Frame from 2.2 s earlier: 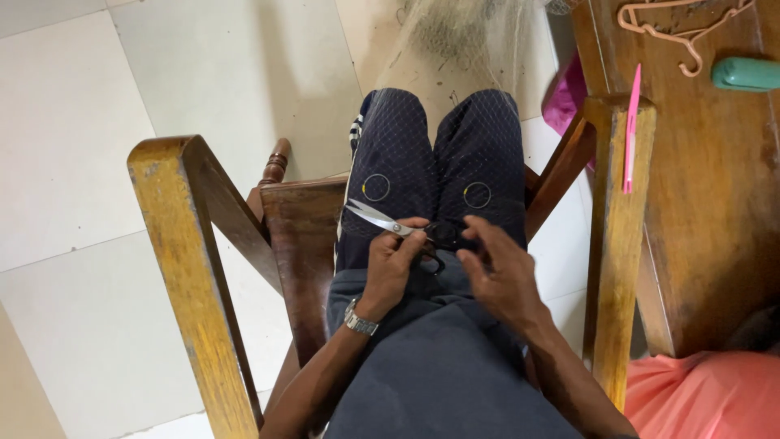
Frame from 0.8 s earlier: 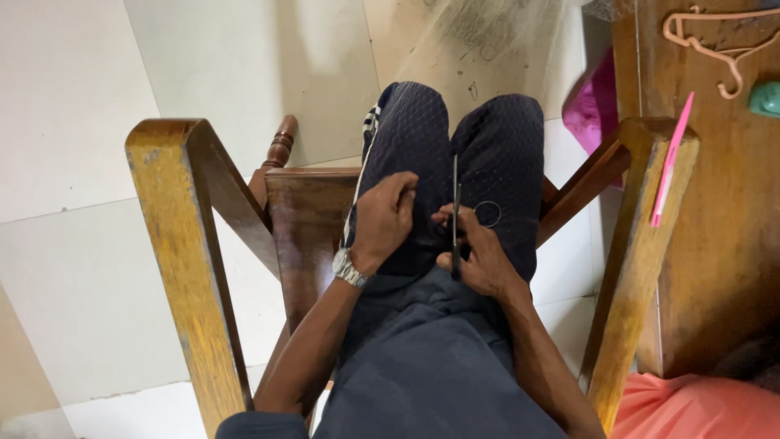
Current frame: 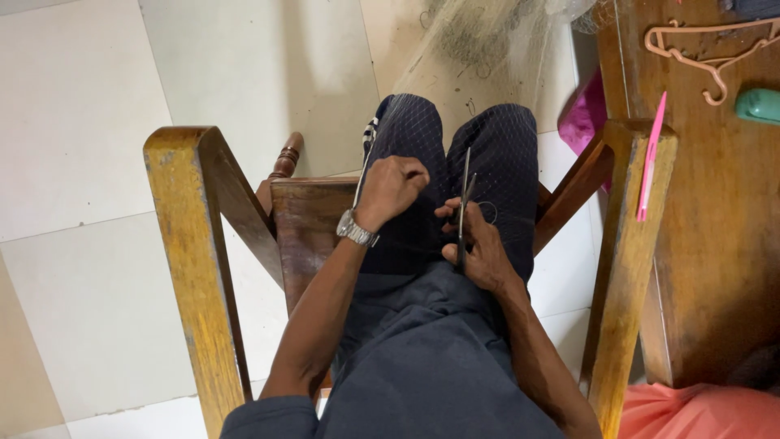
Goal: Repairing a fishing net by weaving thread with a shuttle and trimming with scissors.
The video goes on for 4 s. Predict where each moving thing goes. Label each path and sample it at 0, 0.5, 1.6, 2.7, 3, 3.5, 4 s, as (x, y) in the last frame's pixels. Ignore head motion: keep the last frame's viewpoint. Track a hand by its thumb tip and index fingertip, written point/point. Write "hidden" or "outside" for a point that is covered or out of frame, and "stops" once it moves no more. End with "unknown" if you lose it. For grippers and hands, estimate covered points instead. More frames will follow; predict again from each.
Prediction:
black-handled scissors: (463, 207) (479, 204) (465, 223) (439, 215) (434, 208) (460, 233) (474, 210)
left hand: (428, 177)/(432, 177) (419, 178)/(424, 177) (417, 172)/(421, 168) (419, 173)/(421, 175) (420, 175)/(422, 176) (396, 169)/(401, 166) (416, 181)/(423, 169)
right hand: (441, 249)/(447, 202) (456, 248)/(459, 209) (475, 243)/(442, 237) (446, 230)/(422, 231) (435, 222)/(421, 224) (462, 268)/(438, 243) (479, 261)/(453, 230)

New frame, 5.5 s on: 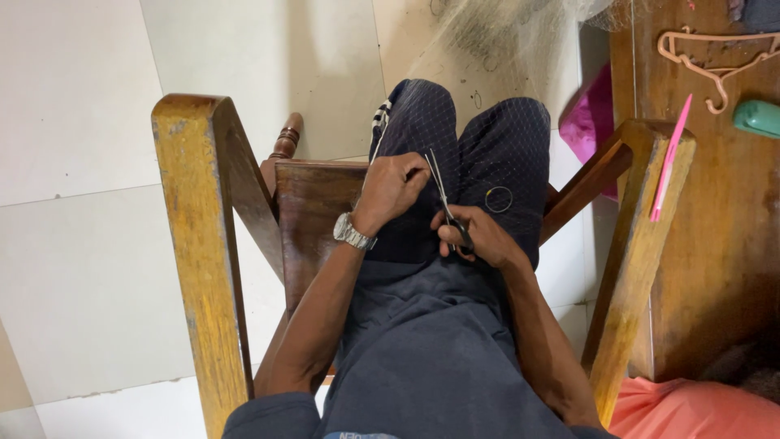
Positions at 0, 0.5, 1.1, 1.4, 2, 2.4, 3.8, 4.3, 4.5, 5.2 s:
black-handled scissors: (446, 207) (444, 205) (511, 200) (481, 186) (481, 190) (482, 187) (500, 188) (495, 191) (498, 192) (487, 195)
translucent fishing net: (470, 104) (470, 105) (470, 102) (467, 97) (469, 89) (465, 87) (455, 87) (469, 92) stops
left hand: (428, 172)/(432, 170) (428, 176)/(430, 175) (419, 200)/(422, 191) (420, 199)/(420, 193) (423, 151)/(421, 153) (419, 154)/(418, 160) (422, 153)/(417, 137) (436, 157)/(425, 140) (440, 150)/(429, 139) (422, 145)/(422, 146)
right hand: (435, 230)/(432, 227) (431, 237)/(435, 229) (495, 232)/(479, 207) (471, 224)/(468, 204) (467, 225)/(462, 209) (464, 220)/(460, 204) (475, 227)/(493, 204) (471, 231)/(484, 205) (473, 231)/(486, 205) (465, 234)/(476, 207)

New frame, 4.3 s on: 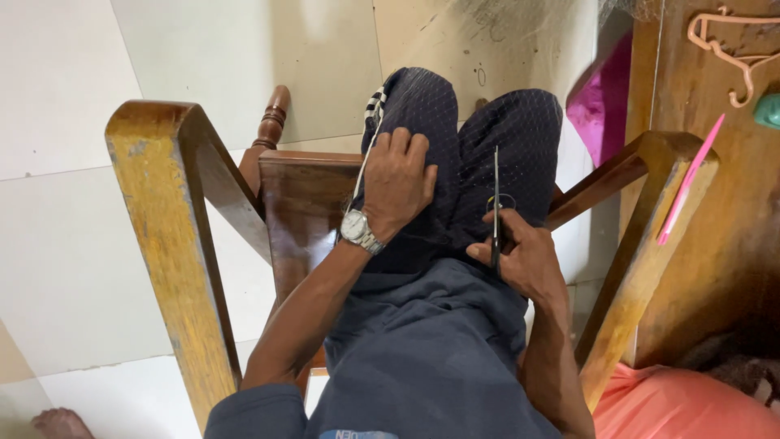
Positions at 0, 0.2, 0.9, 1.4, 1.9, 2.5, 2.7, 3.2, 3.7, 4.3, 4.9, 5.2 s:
black-handled scissors: (496, 209) (498, 210) (487, 213) (465, 220) (492, 218) (501, 214) (501, 213) (499, 214) (494, 216) (465, 200) (444, 193) (445, 190)
left hand: (433, 169)/(423, 152) (438, 160)/(427, 150) (419, 160)/(418, 160) (409, 161)/(409, 166) (416, 162)/(414, 165) (434, 167)/(420, 161) (435, 160)/(426, 156) (449, 163)/(426, 158) (430, 160)/(425, 157) (430, 168)/(430, 164) (418, 167)/(424, 163) (418, 169)/(422, 166)
right hand: (468, 251)/(483, 222) (470, 251)/(486, 222) (461, 255)/(474, 224) (452, 263)/(457, 234) (473, 261)/(479, 231) (479, 257)/(483, 228) (478, 257)/(483, 226) (478, 258)/(484, 227) (474, 263)/(480, 230) (450, 245)/(471, 212) (432, 232)/(455, 199) (434, 227)/(455, 199)

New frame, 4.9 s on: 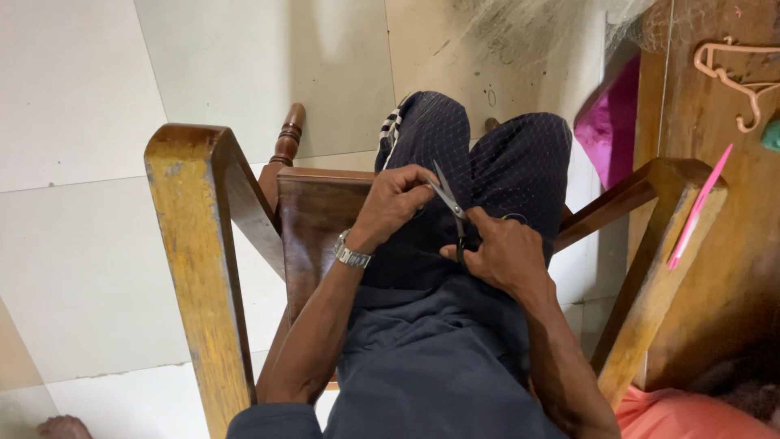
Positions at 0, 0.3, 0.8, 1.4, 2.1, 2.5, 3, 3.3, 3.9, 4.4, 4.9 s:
black-handled scissors: (457, 213) (457, 210) (473, 243) (456, 226) (472, 238) (469, 232) (498, 220) (453, 243) (471, 238) (464, 275) (475, 271)
translucent fishing net: (486, 116) (486, 117) (487, 118) (485, 117) (483, 116) (479, 115) (474, 115) (470, 113) (478, 113) stops
left hand: (433, 189)/(439, 186) (432, 191)/(436, 188) (427, 186)/(427, 184) (428, 185)/(427, 185) (419, 175)/(418, 177) (422, 181)/(419, 179) (426, 244)/(419, 232) (426, 265)/(408, 265) (442, 192)/(427, 175) (447, 195)/(425, 178) (430, 180)/(425, 181)
right hand: (444, 252)/(467, 220) (447, 246)/(467, 220) (463, 291)/(464, 269) (448, 270)/(451, 254) (465, 275)/(458, 263) (463, 274)/(455, 260) (457, 274)/(459, 217) (427, 290)/(433, 221) (439, 279)/(451, 220) (430, 315)/(439, 245) (435, 314)/(445, 249)

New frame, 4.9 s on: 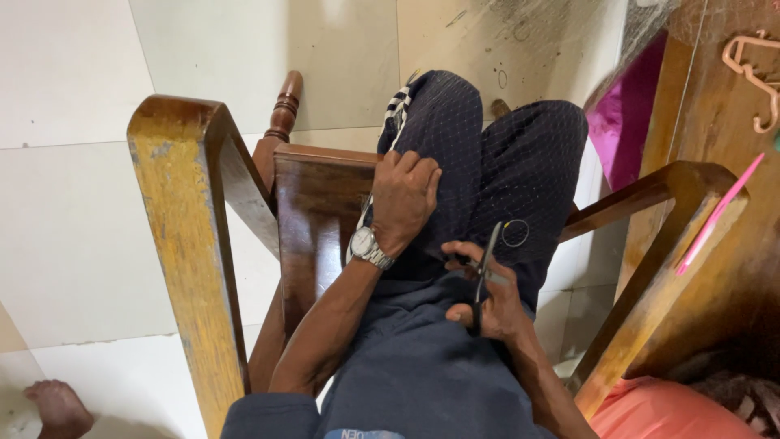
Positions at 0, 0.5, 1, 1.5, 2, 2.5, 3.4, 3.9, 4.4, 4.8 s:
black-handled scissors: (483, 272) (484, 235) (449, 222) (438, 211) (428, 195) (427, 191) (514, 225) (502, 215) (506, 215) (498, 215)
translucent fishing net: (498, 104) (489, 101) (477, 97) (479, 97) (485, 96) (485, 98) (476, 95) (480, 93) (489, 92) (492, 94)
left hand: (440, 171)/(435, 171) (426, 170)/(424, 172) (415, 164)/(414, 167) (413, 166)/(413, 168) (410, 165)/(410, 167) (410, 167)/(408, 170) (409, 177)/(403, 161) (415, 173)/(415, 175) (416, 171)/(415, 173) (414, 161)/(415, 167)
right hand: (439, 314)/(453, 246) (450, 286)/(462, 232) (438, 266)/(440, 248) (423, 250)/(445, 221) (409, 233)/(444, 209) (409, 230)/(442, 206) (482, 272)/(485, 233) (470, 265)/(477, 226) (474, 261)/(482, 224) (468, 266)/(474, 226)

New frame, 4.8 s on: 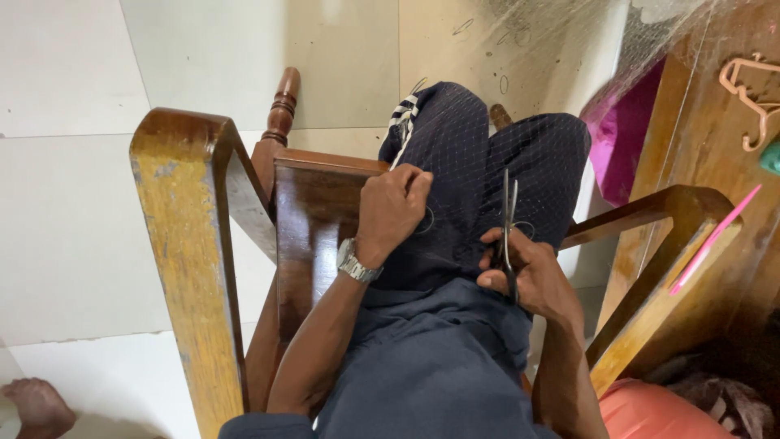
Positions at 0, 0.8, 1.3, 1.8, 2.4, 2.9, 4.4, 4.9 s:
black-handled scissors: (507, 233) (457, 222) (450, 210) (460, 268) (452, 297) (456, 286) (460, 292) (462, 289)
translucent fishing net: (506, 112) (502, 111) (496, 110) (499, 113) (503, 116) (508, 115) (523, 118) (525, 116)
left hand: (425, 175)/(424, 181) (426, 190)/(427, 188) (423, 192)/(424, 192) (404, 206)/(403, 190) (429, 196)/(443, 179) (404, 161)/(406, 161) (458, 198)/(462, 191) (461, 191)/(472, 180)
right hand: (475, 283)/(482, 243) (455, 266)/(458, 250) (449, 255)/(454, 237) (437, 314)/(443, 249) (433, 345)/(437, 279) (435, 334)/(439, 273) (440, 340)/(450, 274) (443, 338)/(450, 272)

